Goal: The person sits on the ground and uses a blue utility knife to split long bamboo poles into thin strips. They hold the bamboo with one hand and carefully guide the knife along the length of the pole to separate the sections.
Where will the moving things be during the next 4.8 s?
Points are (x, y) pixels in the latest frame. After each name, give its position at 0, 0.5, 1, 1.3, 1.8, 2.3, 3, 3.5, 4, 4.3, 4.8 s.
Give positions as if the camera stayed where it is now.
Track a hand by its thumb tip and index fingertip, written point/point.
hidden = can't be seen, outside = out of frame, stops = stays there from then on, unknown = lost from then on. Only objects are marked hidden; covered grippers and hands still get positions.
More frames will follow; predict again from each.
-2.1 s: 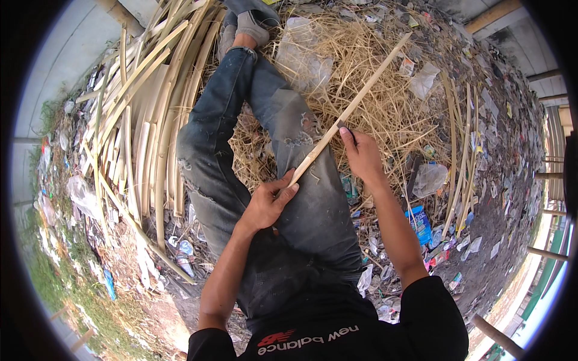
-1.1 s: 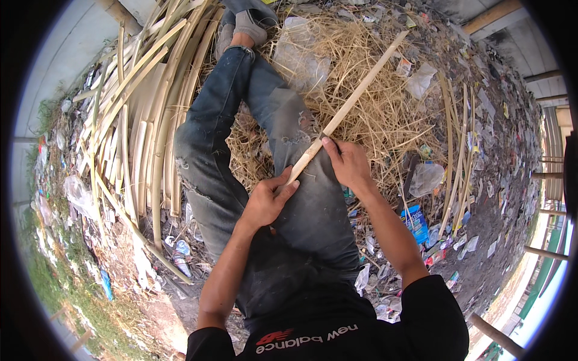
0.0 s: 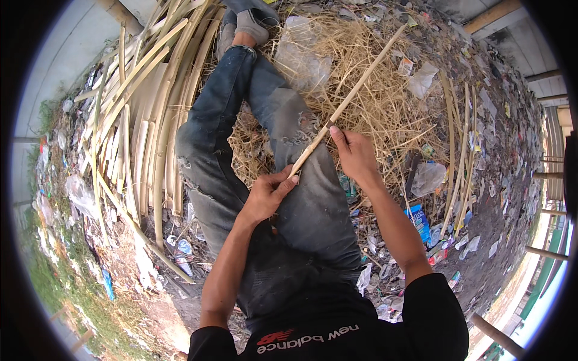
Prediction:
long bamboo strip: (343, 106) (341, 105) (342, 106) (339, 107) (340, 106) (340, 109) (326, 136) (306, 155) (297, 159) (286, 166) (278, 171)
blue utility knife: (337, 130) (327, 138) (321, 148) (322, 143) (333, 134) (327, 145) (316, 165) (345, 131) (352, 122) (354, 119) (401, 97)
left hand: (295, 178)/(292, 174) (295, 178)/(292, 172) (299, 180)/(292, 170) (299, 181)/(292, 169) (302, 181)/(289, 168) (297, 187)/(283, 170) (271, 210)/(261, 188) (238, 236)/(233, 217) (217, 247)/(219, 240) (201, 259)/(203, 245) (186, 265)/(186, 255)
right hand: (328, 133)/(332, 149) (317, 144)/(324, 158) (321, 143)/(325, 153) (317, 145)/(325, 160) (317, 148)/(325, 159) (328, 145)/(331, 159) (320, 156)/(331, 159) (336, 136)/(342, 146) (340, 120)/(346, 134) (342, 118)/(351, 136) (387, 90)/(388, 114)

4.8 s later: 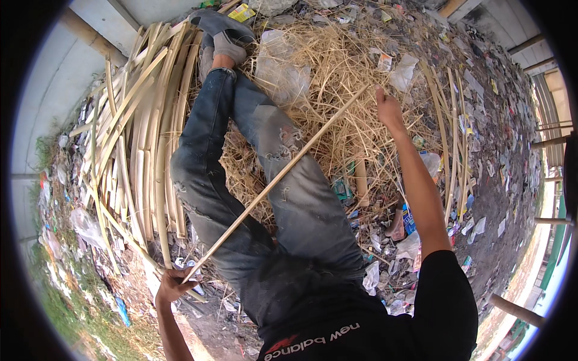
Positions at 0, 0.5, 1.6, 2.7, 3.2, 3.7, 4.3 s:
long bamboo strip: (274, 183) (269, 188) (264, 206) (266, 211) (265, 215) (265, 216) (259, 218)
blue utility knife: (383, 95) (357, 109) (324, 139) (320, 162) (347, 120) (337, 132) (350, 118)
left hand: (195, 283)/(194, 274) (206, 262)/(179, 228) (270, 198)/(268, 198) (276, 203)/(270, 202) (268, 211)/(265, 207) (268, 215)/(263, 209) (265, 215)/(261, 215)
right hand: (368, 90)/(373, 113) (343, 102)/(349, 113) (317, 145)/(334, 150) (317, 166)/(330, 167) (334, 131)/(348, 144) (336, 132)/(346, 146) (335, 124)/(348, 141)

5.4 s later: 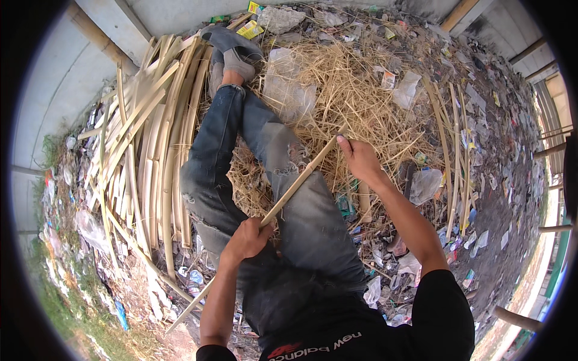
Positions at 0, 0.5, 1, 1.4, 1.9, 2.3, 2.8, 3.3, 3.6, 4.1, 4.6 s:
blue utility knife: (346, 141) (321, 173) (350, 135) (349, 145) (352, 146) (345, 154) (349, 148) (357, 140) (338, 164) (328, 174) (345, 149)
right hand: (337, 143)/(346, 159) (323, 164)/(336, 173) (334, 143)/(344, 159) (340, 149)/(353, 164) (341, 155)/(351, 166) (339, 157)/(350, 169) (340, 154)/(353, 167) (350, 144)/(361, 157) (333, 168)/(346, 175) (329, 167)/(342, 177) (337, 153)/(347, 165)

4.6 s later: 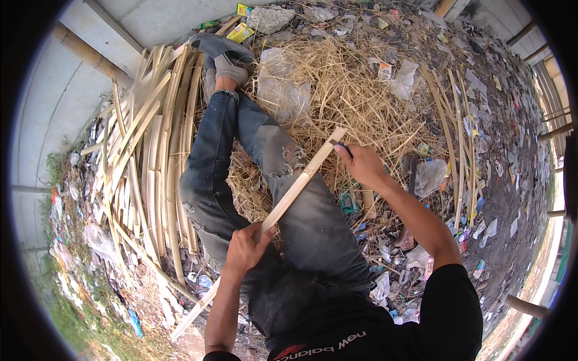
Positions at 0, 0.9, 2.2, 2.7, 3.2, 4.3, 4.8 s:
blue utility knife: (343, 147) (353, 142) (327, 171) (340, 152) (337, 148) (320, 165) (345, 130)
left hand: (271, 230)/(262, 235) (272, 233)/(259, 227) (269, 235)/(254, 226) (268, 234)/(253, 225) (267, 231)/(256, 231) (261, 221)/(259, 241) (262, 222)/(253, 246)
right hand: (334, 152)/(347, 163) (344, 145)/(356, 160) (328, 166)/(341, 171) (332, 155)/(344, 166) (328, 155)/(339, 167) (313, 161)/(330, 172) (327, 141)/(341, 156)

